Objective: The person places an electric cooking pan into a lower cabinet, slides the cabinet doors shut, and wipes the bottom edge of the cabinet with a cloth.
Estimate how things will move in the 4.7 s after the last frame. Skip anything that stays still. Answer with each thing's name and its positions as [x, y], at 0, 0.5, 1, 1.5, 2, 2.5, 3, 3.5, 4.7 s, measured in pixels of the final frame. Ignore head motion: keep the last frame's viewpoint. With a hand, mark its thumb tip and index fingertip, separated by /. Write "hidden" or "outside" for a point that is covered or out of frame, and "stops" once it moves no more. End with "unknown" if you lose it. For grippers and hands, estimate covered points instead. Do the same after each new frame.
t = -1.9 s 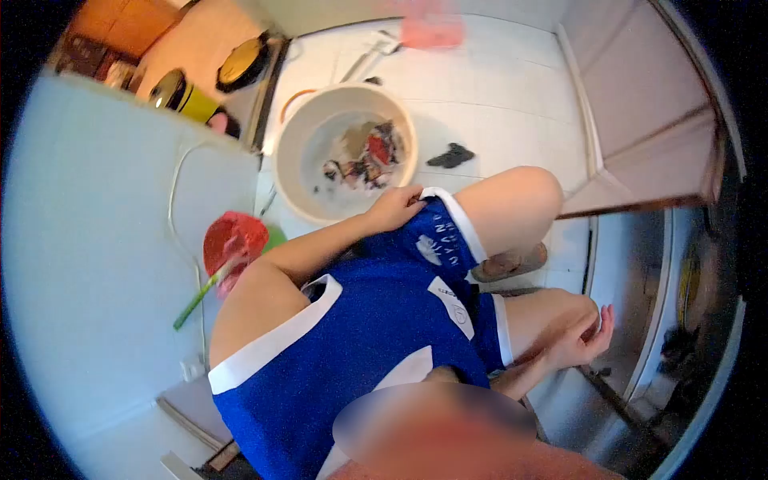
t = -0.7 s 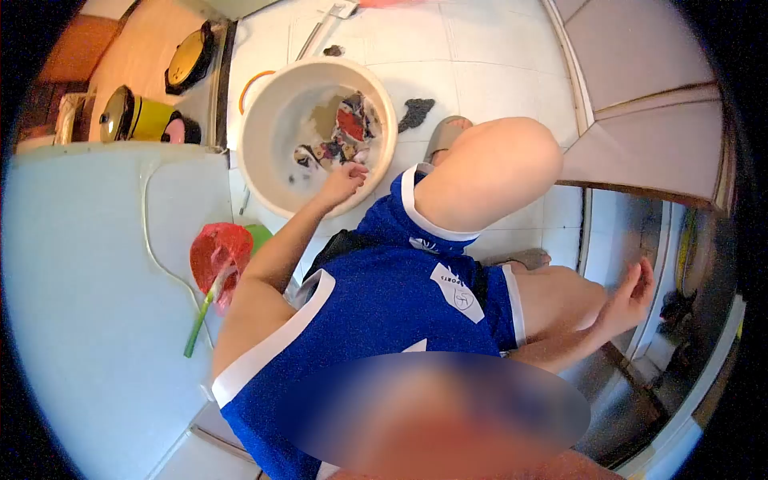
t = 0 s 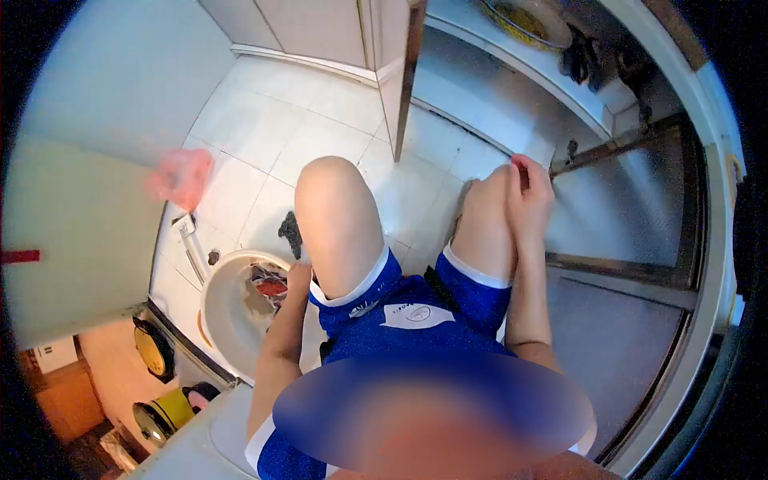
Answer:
left hand: [308, 269]/[307, 270] [319, 283]/[323, 279] [317, 315]/[320, 312] [314, 298]/[317, 293] [348, 236]/[349, 230] [342, 226]/[344, 222] [307, 256]/[314, 254] [282, 280]/[273, 264] [300, 284]/[252, 274]
right hand: [518, 166]/[521, 157] [523, 170]/[525, 161] [522, 176]/[523, 166] [519, 172]/[520, 163] [516, 179]/[516, 171] [541, 197]/[540, 189] [531, 187]/[531, 179] [463, 175]/[460, 168] [336, 153]/[328, 149]

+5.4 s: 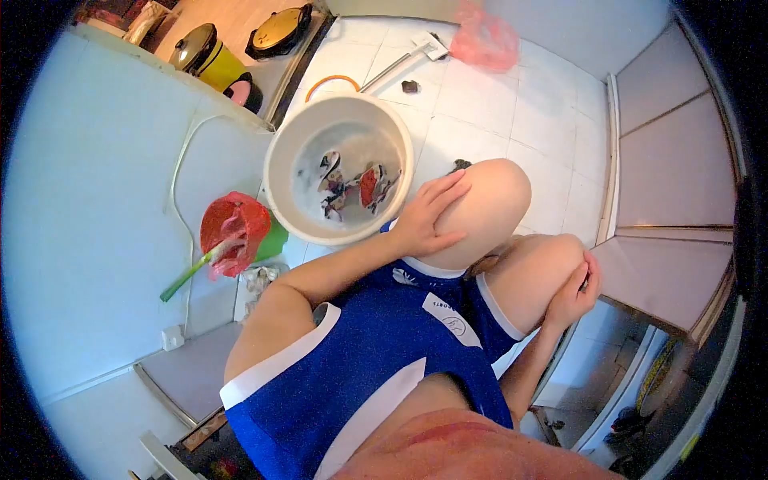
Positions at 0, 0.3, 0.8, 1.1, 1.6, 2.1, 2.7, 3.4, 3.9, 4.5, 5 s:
left hand: [461, 233]/[467, 183] [470, 232]/[489, 194] [519, 178]/[535, 173] [554, 162]/[568, 156] [557, 144]/[557, 144] [265, 159]/[271, 175] outside [247, 46]/[247, 71] [221, 6]/[227, 30] outside/[233, 8] [267, 7]/[272, 16]
right hand: [584, 264]/[586, 255] [594, 275]/[598, 268] [587, 233]/[596, 219] [606, 197]/[608, 184] [629, 227]/[620, 230] [660, 142]/[654, 159] [622, 9]/[621, 16] outside outside outside [300, 15]/[323, 16]

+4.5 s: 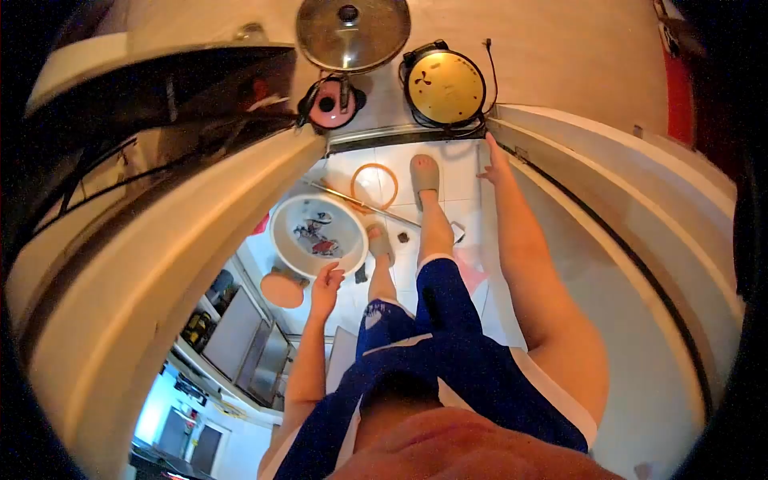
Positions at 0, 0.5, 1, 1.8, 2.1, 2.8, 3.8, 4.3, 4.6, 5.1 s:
round gold and black electric cooking pan: [445, 86] [445, 86] [445, 86] [430, 98] [437, 123] [400, 259] [297, 392] [280, 386] [283, 390] [294, 385]
left hand: [338, 275]/[337, 264] [364, 253]/[363, 248] [362, 255]/[361, 252] [367, 258]/[367, 256] [377, 267]/[376, 261] [429, 296]/[431, 287] [322, 408]/[318, 400] [288, 401]/[288, 395] [288, 404]/[288, 398] [294, 400]/[294, 394]
right hand: [486, 131]/[493, 144] [471, 114]/[478, 131] [471, 118]/[472, 123] [443, 143]/[446, 144] [457, 166]/[460, 167] [460, 276]/[461, 274] [310, 401]/[309, 399] [277, 388]/[274, 387] [276, 394]/[274, 393] [282, 387]/[280, 386]

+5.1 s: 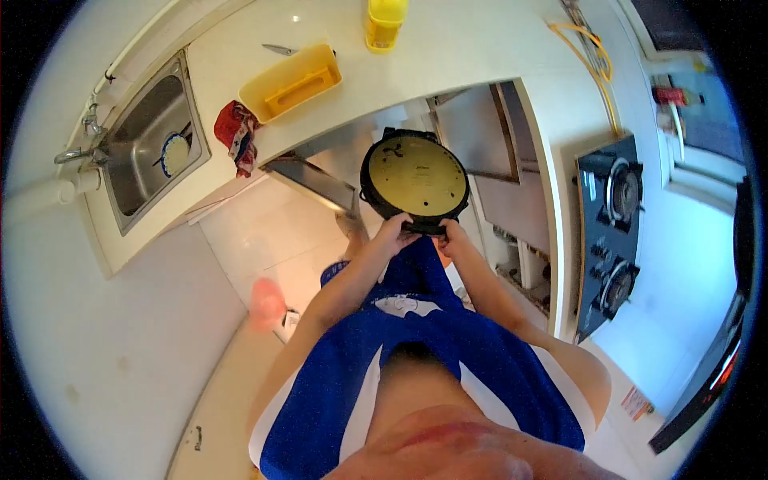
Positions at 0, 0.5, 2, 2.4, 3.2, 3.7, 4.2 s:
round gold and black electric cooking pan: [416, 178] [402, 145] [392, 134] [393, 130] [399, 103] stops
left hand: [412, 218]/[412, 217] [405, 178]/[406, 180] [386, 165]/[386, 161] [378, 157]/[377, 154] [387, 117]/[386, 113] [391, 119]/[391, 115] [370, 110]/[373, 107]
right hand: [438, 222]/[442, 224] [432, 177]/[436, 179] [437, 119]/[426, 121] [438, 132]/[434, 127] [436, 100]/[433, 95] [433, 93]/[431, 88] [421, 90]/[419, 89]

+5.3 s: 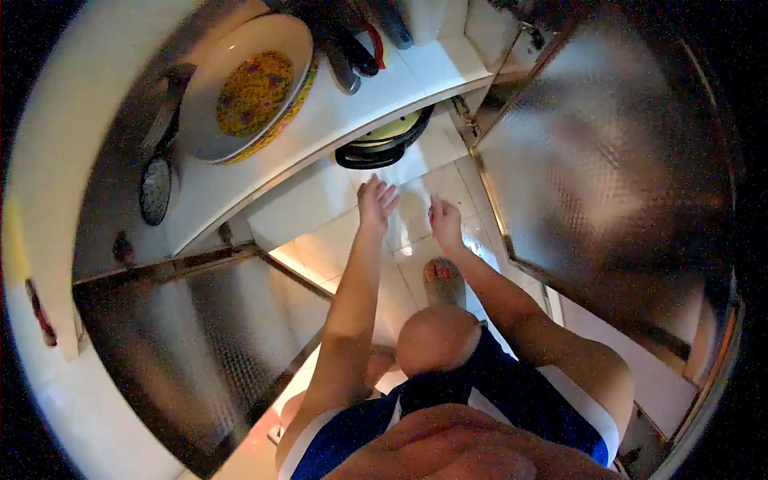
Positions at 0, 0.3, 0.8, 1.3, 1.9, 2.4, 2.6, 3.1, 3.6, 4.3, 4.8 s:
metal-framed frosted glass cabinet door: [600, 180] [600, 180] [600, 180] [600, 180] [600, 180] [583, 169] [587, 193] [582, 203] [577, 224] [589, 247] [584, 254]
left hand: [373, 176]/[382, 181] [388, 256]/[381, 235] [418, 459]/[407, 450] [384, 477]/outside [389, 469]/[380, 472] [404, 464]/[400, 462] [354, 465]/[342, 462] [357, 468]/[364, 470] stops
right hand: [434, 198]/[429, 211] [420, 254]/[421, 261] [458, 402]/[456, 378] [527, 393]/[522, 382] [590, 303]/[595, 291] [585, 283]/[592, 271] [572, 308]/[579, 300] [557, 307]/[565, 298] [539, 320]/[552, 311] [532, 323]/[542, 312] [525, 323]/[543, 316]

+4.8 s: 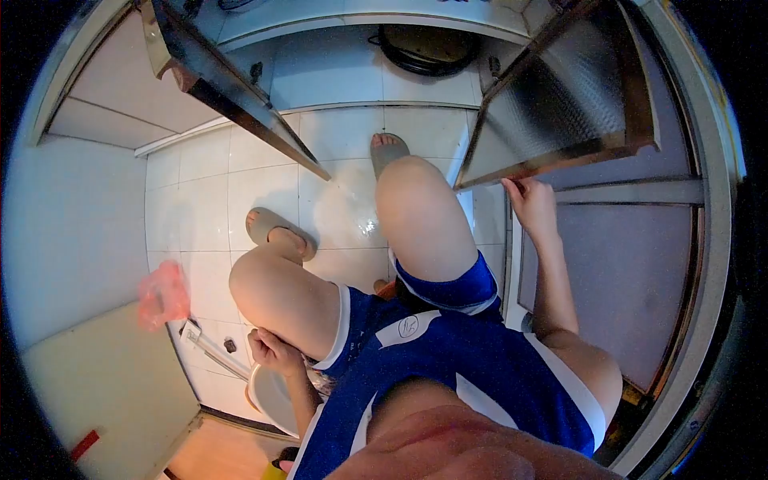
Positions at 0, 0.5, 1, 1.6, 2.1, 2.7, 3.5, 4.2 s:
metal-framed frosted glass cabinet door: [558, 102] [550, 114] [565, 113] [574, 108] [574, 108] [574, 108] [574, 108] [571, 101]
left hand: [258, 329]/[272, 336] [257, 327]/[271, 333] [257, 330]/[269, 336] [252, 334]/[270, 339] [253, 327]/[250, 324] [244, 325]/[260, 327] [256, 330]/[272, 336] [256, 333]/[272, 337]
right hand: [505, 178]/[517, 190] [503, 190]/[516, 195] [499, 226]/[507, 221] [426, 86]/[427, 94] [426, 63]/[419, 64] [439, 67]/[430, 72] [461, 178]/[449, 173] [557, 197]/[578, 175]

